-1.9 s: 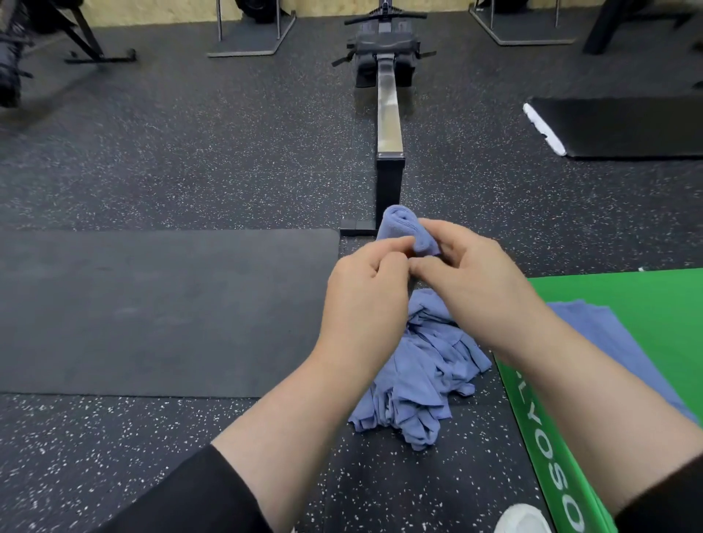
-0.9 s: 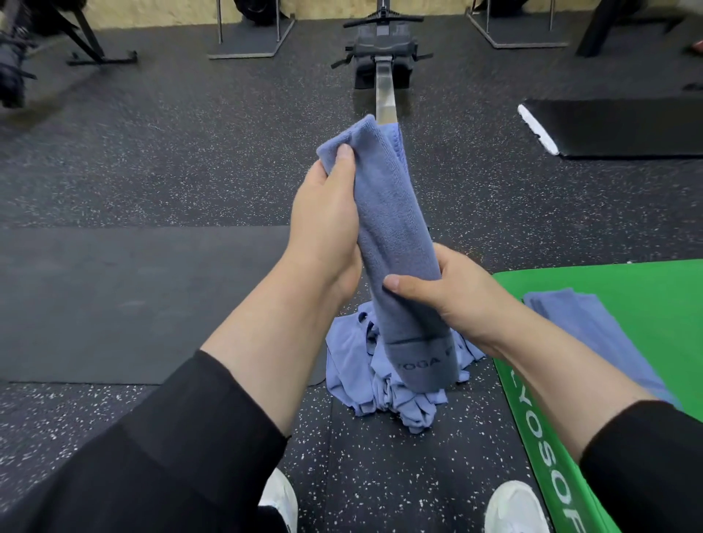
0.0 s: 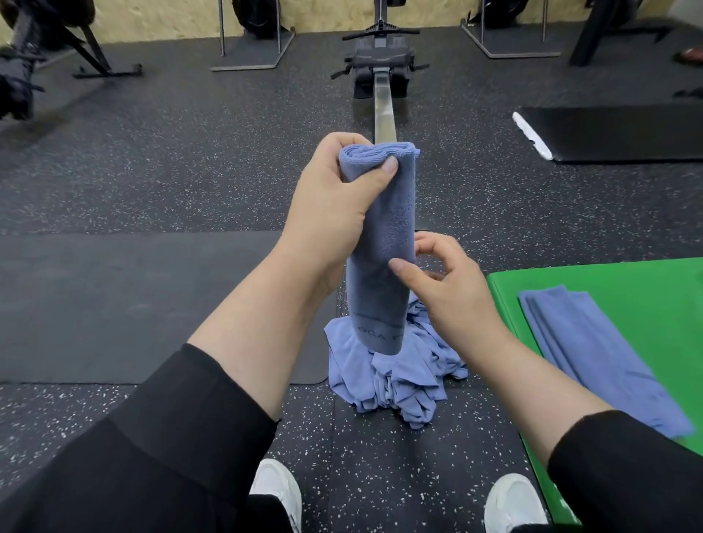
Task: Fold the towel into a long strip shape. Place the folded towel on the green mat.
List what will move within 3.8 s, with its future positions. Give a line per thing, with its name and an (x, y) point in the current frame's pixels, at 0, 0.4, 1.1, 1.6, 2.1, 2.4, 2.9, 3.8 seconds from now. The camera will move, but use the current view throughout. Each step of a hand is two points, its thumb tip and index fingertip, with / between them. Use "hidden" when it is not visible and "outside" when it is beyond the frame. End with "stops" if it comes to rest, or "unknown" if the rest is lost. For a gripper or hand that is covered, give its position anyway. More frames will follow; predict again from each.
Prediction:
blue microfiber towel: (381, 244) (372, 240) (378, 223) (396, 261) (699, 332) outside outside (668, 353)
left hand: (392, 165)/(374, 159) (371, 149)/(355, 144) (362, 113)/(354, 107) (328, 122)/(328, 117) (551, 221)/(512, 197) (610, 294)/(586, 261) (616, 308)/(604, 285) (640, 365)/(625, 358)
right hand: (396, 261)/(402, 255) (373, 279)/(376, 285) (375, 282)/(393, 256) (433, 340)/(419, 322) outside outside outside (686, 415)/(692, 408)

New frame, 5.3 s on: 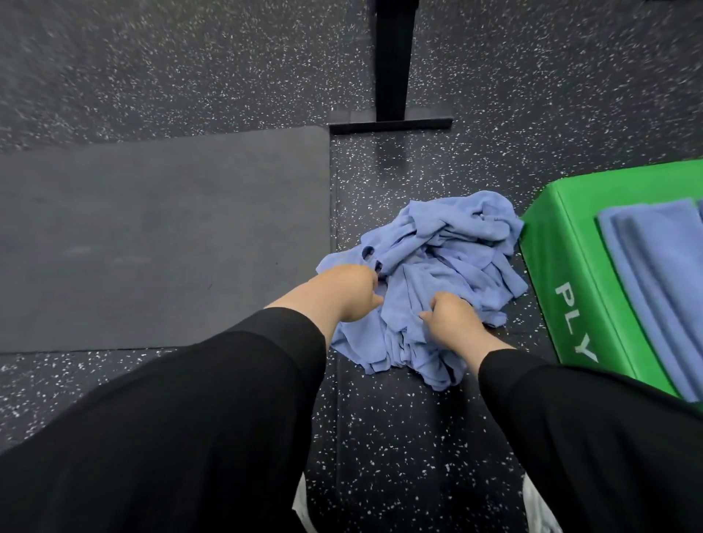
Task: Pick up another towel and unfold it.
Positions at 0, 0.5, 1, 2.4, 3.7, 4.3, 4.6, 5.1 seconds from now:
blue microfiber towel: (409, 302) (442, 255) (686, 230) (565, 308) (620, 281) (572, 307) (562, 282) (589, 353)
left hand: (379, 287)/(369, 283) (398, 221)/(393, 228) (605, 126)/(620, 149) outside/(582, 58) outside/(616, 121) (639, 86)/(626, 147) (489, 155)/(509, 197) (640, 66)/(664, 66)
right hand: (422, 314)/(434, 320) (485, 182)/(479, 197) unknown

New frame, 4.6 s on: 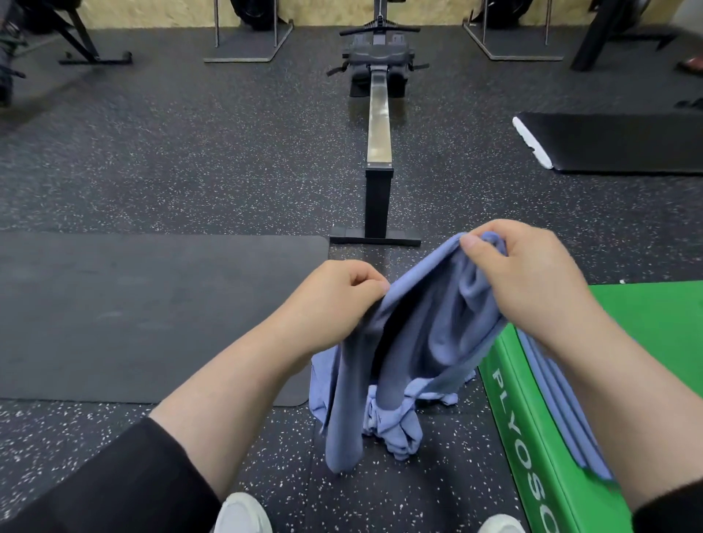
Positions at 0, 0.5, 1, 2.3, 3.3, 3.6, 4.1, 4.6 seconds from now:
blue microfiber towel: (409, 335) (405, 357) (412, 342) (401, 354) (390, 351) (371, 336) (371, 358) (364, 346)
left hand: (381, 285)/(388, 301) (410, 268)/(414, 269) (381, 290)/(390, 306) (387, 284)/(378, 300) (329, 232)/(309, 273) (325, 236)/(313, 280) (329, 249)/(338, 281) (355, 263)/(356, 280)
right hand: (463, 237)/(461, 255) (401, 299)/(394, 289) (476, 244)/(472, 255) (444, 257)/(442, 269) (433, 258)/(412, 235) (427, 257)/(425, 255) (404, 266)/(405, 272) (394, 274)/(380, 284)

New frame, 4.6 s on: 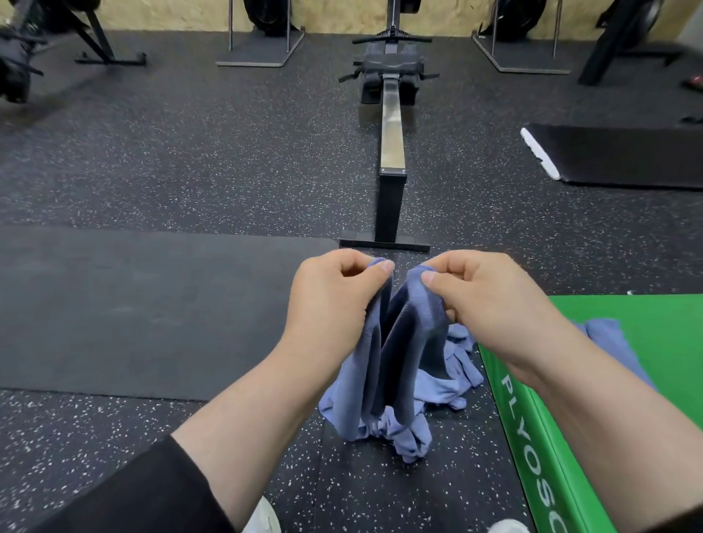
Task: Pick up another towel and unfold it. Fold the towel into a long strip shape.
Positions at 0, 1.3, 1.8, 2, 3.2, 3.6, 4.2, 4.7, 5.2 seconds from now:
blue microfiber towel: (393, 343) (408, 349) (397, 372) (416, 332) (385, 357) (404, 378) (404, 380) (357, 416) (407, 420)
left hand: (387, 262)/(387, 279) (405, 307)/(414, 286) (399, 320)/(394, 330) (363, 312)/(351, 330) (213, 309)/(245, 307) (256, 326)/(260, 326) (256, 296)/(253, 316) (420, 285)/(419, 310) (384, 390)/(372, 382)
right hand: (423, 274)/(409, 283) (420, 270)/(409, 281) (446, 279)/(446, 289) (489, 246)/(481, 253) (549, 295)/(543, 296) (581, 306)/(568, 309) (578, 324)/(573, 336) (440, 347)/(441, 278) (435, 281)/(439, 292)

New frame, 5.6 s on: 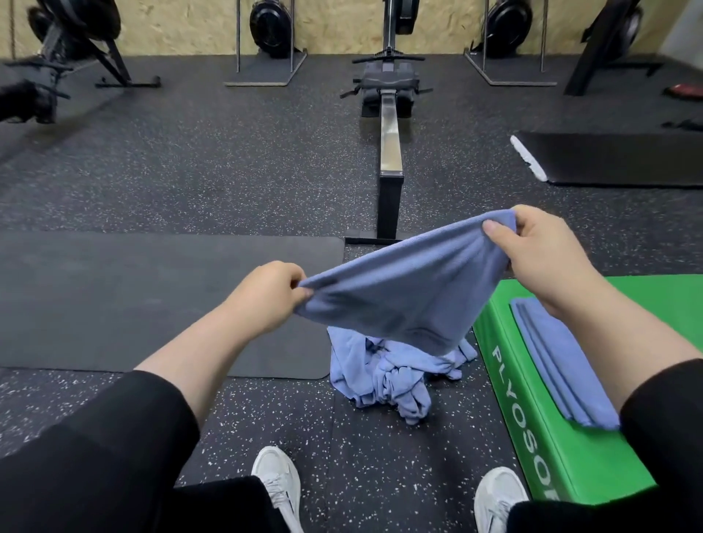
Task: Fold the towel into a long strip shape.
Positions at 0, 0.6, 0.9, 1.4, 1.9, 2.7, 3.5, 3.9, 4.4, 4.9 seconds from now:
blue microfiber towel: (415, 284) (394, 306) (398, 290) (394, 318) (400, 289) (409, 285) (392, 292) (385, 263) (386, 286) (390, 249)
left hand: (305, 288)/(296, 295) (271, 249)/(281, 262) (285, 246)/(293, 260) (349, 248)/(352, 264) (399, 253)/(399, 263) (394, 255)/(420, 248) (361, 265)/(344, 275) (357, 248)/(338, 251) (356, 249)/(330, 244) (356, 217)/(348, 229)
right hand: (487, 220)/(498, 240) (499, 247)/(497, 258) (505, 242)/(505, 252) (445, 255)/(443, 255) (409, 253)/(410, 275) (419, 244)/(404, 254) (433, 241)/(423, 253) (438, 231)/(429, 241) (433, 230)/(424, 240) (436, 214)/(428, 209)

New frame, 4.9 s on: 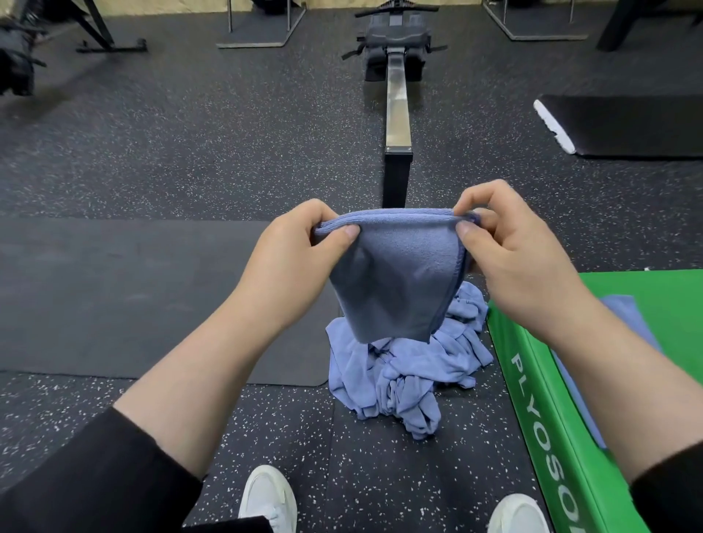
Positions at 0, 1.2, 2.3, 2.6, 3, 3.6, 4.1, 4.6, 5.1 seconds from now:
blue microfiber towel: (395, 273) (381, 302) (384, 294) (392, 259) (500, 239) (571, 254) (556, 254) (513, 213) (480, 221)
left hand: (348, 227)/(337, 245) (385, 261)/(360, 283) (390, 240)/(392, 240) (381, 182)/(384, 188) (492, 97)/(502, 99) (628, 138)/(624, 118) (576, 114)/(591, 102) (541, 31)/(526, 32) (473, 29)/(446, 47)
right hand: (461, 223)/(450, 219) (401, 267)/(395, 274) (393, 263)/(388, 260) (390, 302)/(392, 297) (505, 300)/(485, 287) (587, 250)/(579, 241) (553, 256)/(539, 241) (502, 283)/(506, 271) (493, 334)/(492, 305)

